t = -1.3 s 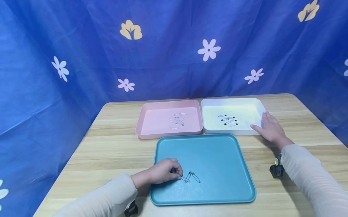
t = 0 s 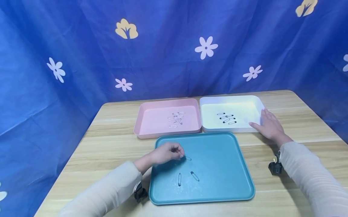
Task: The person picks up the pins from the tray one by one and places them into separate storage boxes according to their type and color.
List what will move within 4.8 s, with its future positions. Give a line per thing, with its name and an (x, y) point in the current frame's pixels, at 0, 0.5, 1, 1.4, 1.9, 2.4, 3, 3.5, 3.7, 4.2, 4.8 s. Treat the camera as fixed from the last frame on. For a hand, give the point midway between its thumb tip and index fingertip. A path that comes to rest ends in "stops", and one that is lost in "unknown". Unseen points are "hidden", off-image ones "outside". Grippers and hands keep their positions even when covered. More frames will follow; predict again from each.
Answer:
black safety pin: (187, 159) (202, 133) (218, 116) (225, 112) (227, 114) (226, 116) hidden hidden hidden hidden hidden
left hand: (174, 157) (189, 133) (206, 115) (214, 112) (215, 112) (212, 111) (210, 111) (206, 115) (205, 118) (199, 128) (184, 145)

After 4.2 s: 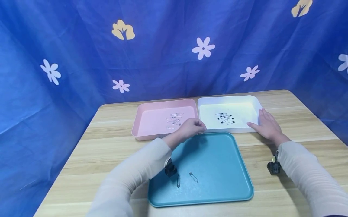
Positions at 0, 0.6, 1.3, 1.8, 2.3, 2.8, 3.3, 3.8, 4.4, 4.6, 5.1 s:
black safety pin: (178, 181) (178, 181) (178, 181) (178, 181) (179, 182) (187, 164) (201, 132) (214, 121) (221, 117) stops
left hand: (197, 129) (182, 146) (173, 169) (172, 178) (170, 180) (175, 162) (190, 132) (202, 121) (211, 118) stops

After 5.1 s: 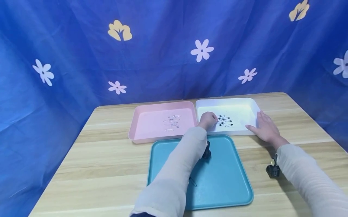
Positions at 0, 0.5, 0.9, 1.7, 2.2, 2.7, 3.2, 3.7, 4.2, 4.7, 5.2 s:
black safety pin: (193, 181) (193, 181) (193, 181) (193, 181) (193, 181) (193, 181) (193, 181) (192, 182) (193, 182) (197, 161) (207, 131)
left hand: (209, 121) (208, 118) (210, 123) (195, 140) (183, 153) (181, 168) (182, 177) (182, 182) (181, 181) (186, 161) (195, 131)

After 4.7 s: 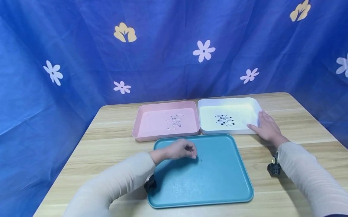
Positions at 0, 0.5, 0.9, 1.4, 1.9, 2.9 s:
black safety pin: (198, 159) (208, 130) (219, 118) (220, 116) (221, 118) (219, 120)
left hand: (187, 158) (197, 130) (207, 119) (208, 116) (210, 119) (206, 114)

